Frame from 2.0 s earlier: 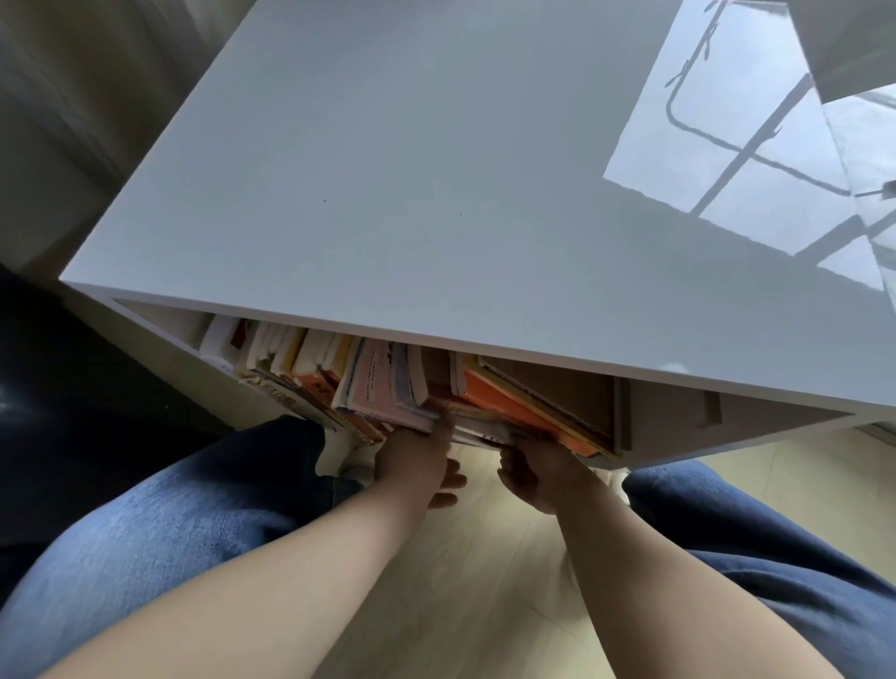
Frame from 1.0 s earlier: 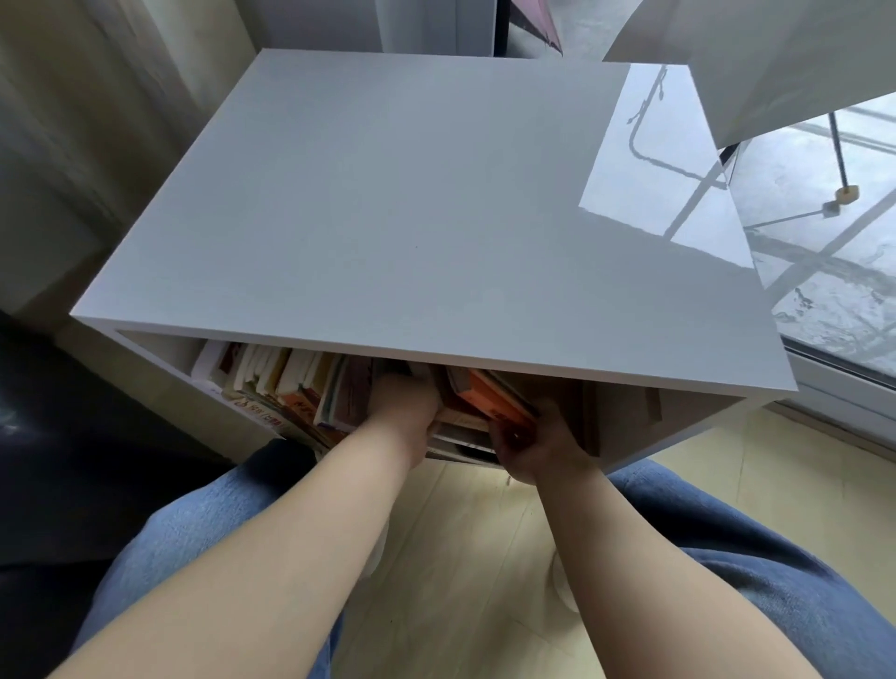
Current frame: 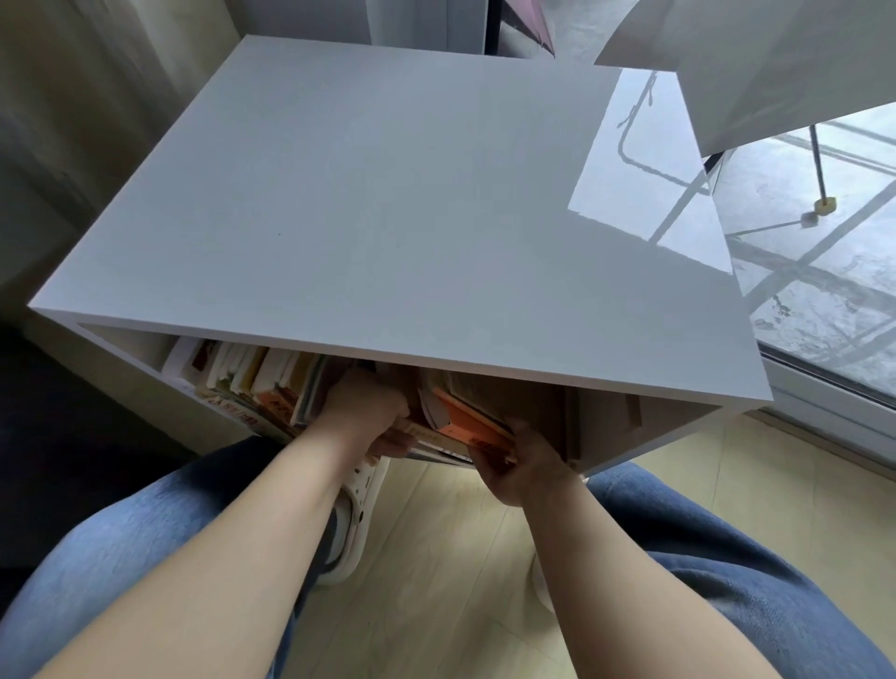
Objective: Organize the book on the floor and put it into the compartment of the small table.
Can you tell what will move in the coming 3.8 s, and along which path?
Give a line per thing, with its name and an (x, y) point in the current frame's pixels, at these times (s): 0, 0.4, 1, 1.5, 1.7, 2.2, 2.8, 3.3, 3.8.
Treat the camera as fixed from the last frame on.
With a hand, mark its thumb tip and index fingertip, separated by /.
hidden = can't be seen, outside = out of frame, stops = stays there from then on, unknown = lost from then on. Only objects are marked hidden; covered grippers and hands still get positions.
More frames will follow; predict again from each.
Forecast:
brown paperback book: (512, 403) (504, 397) (509, 395) (502, 395) (500, 394) (503, 393) (488, 388) (442, 498) (482, 447)
orange book: (469, 421) (461, 424) (461, 418) (451, 408) (447, 412) (448, 403) (480, 429) stops
bunch of thin pink and white books: (316, 388) (341, 377) (338, 388) (351, 387) (352, 388) (352, 382) (350, 370) (390, 409) (390, 409)
left hand: (399, 413)/(408, 422) (423, 402)/(406, 371) (427, 426)/(431, 383) (363, 395)/(396, 410) (345, 405)/(396, 411) (344, 415)/(363, 411) (403, 402)/(405, 433) (354, 437)/(375, 471) (173, 359)/(247, 320)
right hand: (490, 403)/(483, 432) (501, 418)/(522, 434) (480, 439)/(475, 400) (469, 439)/(467, 408) (479, 435)/(470, 407) (470, 424)/(473, 401) (470, 411)/(459, 401) (416, 495)/(405, 472) (524, 485)/(599, 396)

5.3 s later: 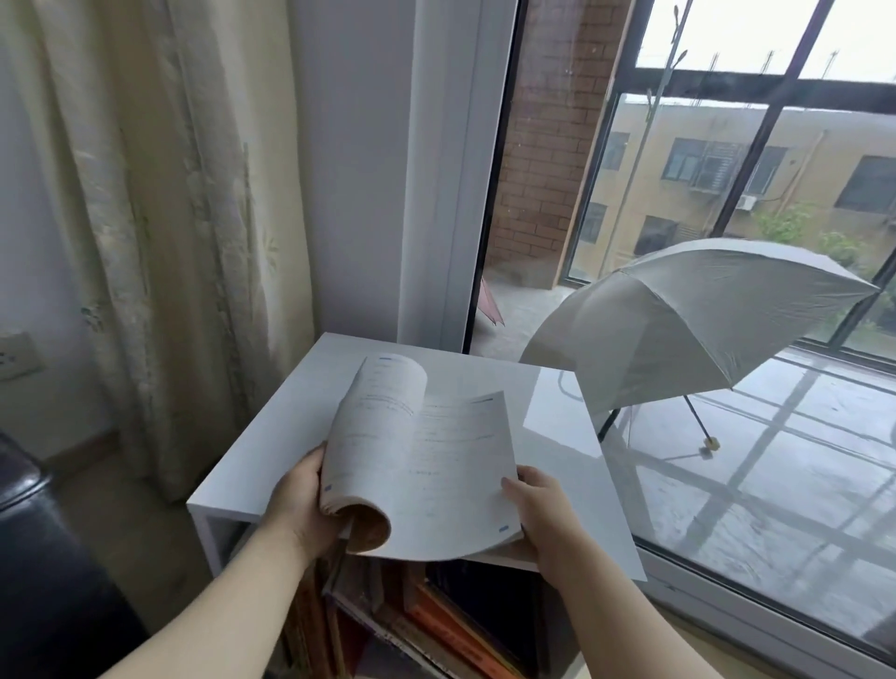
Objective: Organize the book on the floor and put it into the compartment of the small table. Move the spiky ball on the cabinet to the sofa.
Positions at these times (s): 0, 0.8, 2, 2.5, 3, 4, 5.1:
brown paperback book: (423, 459) (444, 477) (443, 637) (483, 602) (490, 605) (540, 668) hidden
left hand: (347, 431)/(370, 434) (407, 463)/(428, 478) (383, 582)/(391, 591) (448, 584)/(451, 578) (463, 604)/(466, 600) (541, 514)/(567, 523) outside
right hand: (501, 483)/(486, 473) (505, 520)/(479, 488) (566, 663)/(556, 657) (561, 664)/(552, 653) (550, 667)/(541, 659) (688, 560)/(661, 567) outside

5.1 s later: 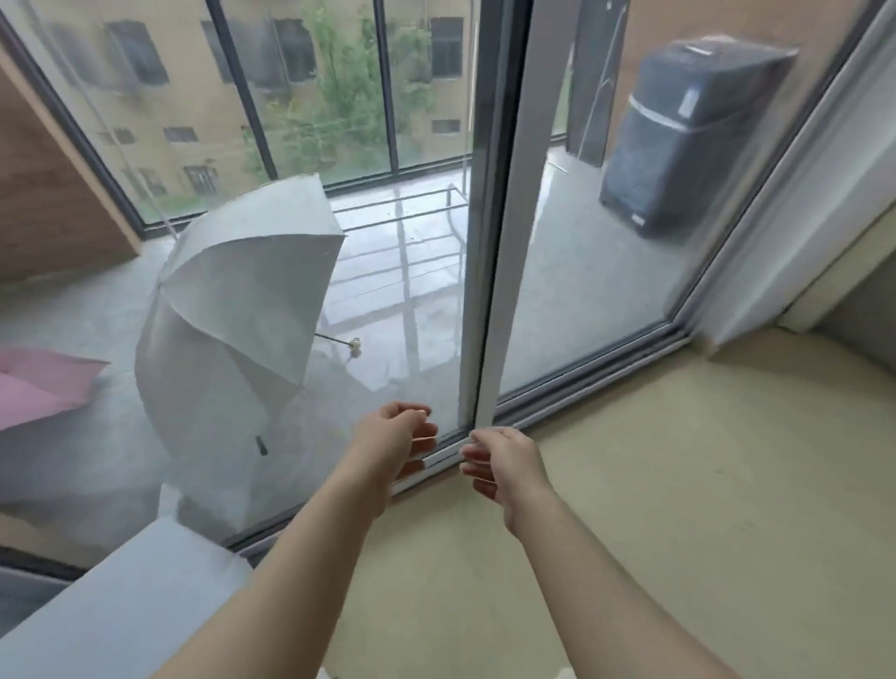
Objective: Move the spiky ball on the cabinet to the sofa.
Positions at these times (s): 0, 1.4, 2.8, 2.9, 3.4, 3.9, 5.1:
left hand: (416, 414)/(432, 411) outside outside outside outside outside outside
right hand: (473, 436)/(472, 440) outside outside outside outside outside outside

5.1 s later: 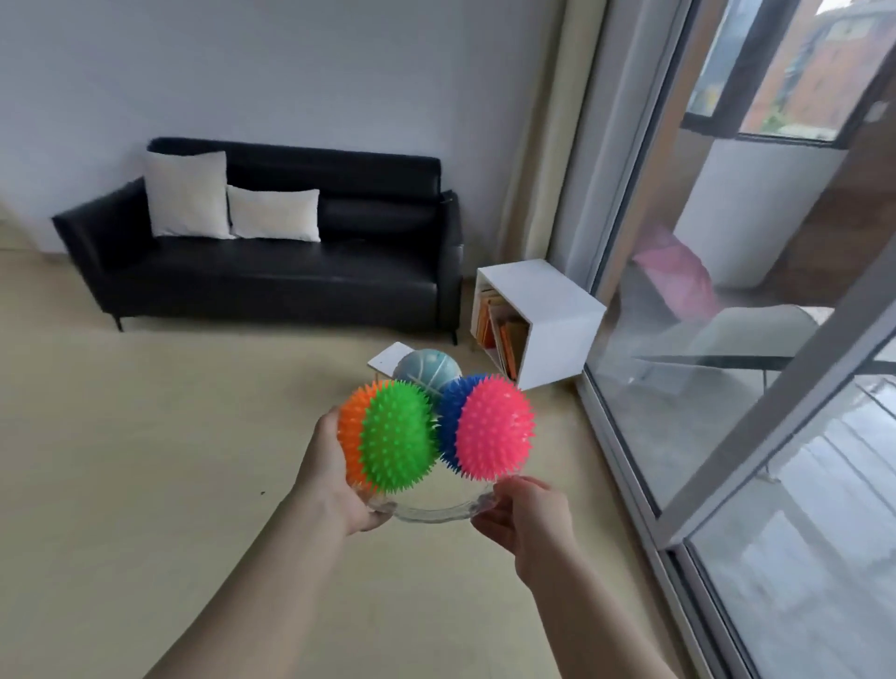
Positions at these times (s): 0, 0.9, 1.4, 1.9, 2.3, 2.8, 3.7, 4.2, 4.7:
glass bowl of colorful spiky balls: (434, 431) (298, 225) (316, 188) (355, 186) (395, 204) (412, 233) stops
left hand: (361, 406)/(387, 425) (270, 216)/(280, 224) (296, 178)/(304, 188) (337, 178)/(341, 185) (377, 196)/(381, 205) (396, 227)/(401, 233) (393, 212)/(394, 221) (376, 170)/(377, 171) (376, 183)/(371, 180)
right hand: (493, 502)/(492, 492) (325, 256)/(321, 249) (332, 211)/(331, 205) (362, 206)/(362, 198) (402, 220)/(402, 214) (418, 245)/(418, 241) (415, 233)/(415, 238) (388, 184)/(389, 187) (374, 198)/(372, 193)

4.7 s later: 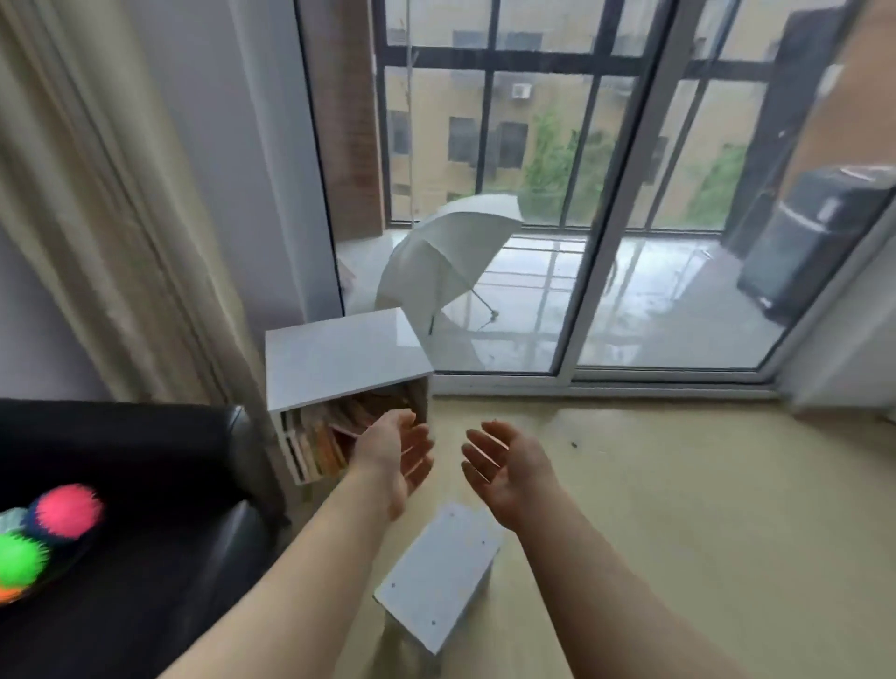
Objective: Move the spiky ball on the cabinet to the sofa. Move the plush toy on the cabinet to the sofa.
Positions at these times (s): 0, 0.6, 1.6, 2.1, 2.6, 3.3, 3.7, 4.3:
left hand: (415, 415)/(423, 418) outside outside outside outside outside outside outside
right hand: (486, 426)/(475, 425) outside outside outside outside outside outside outside

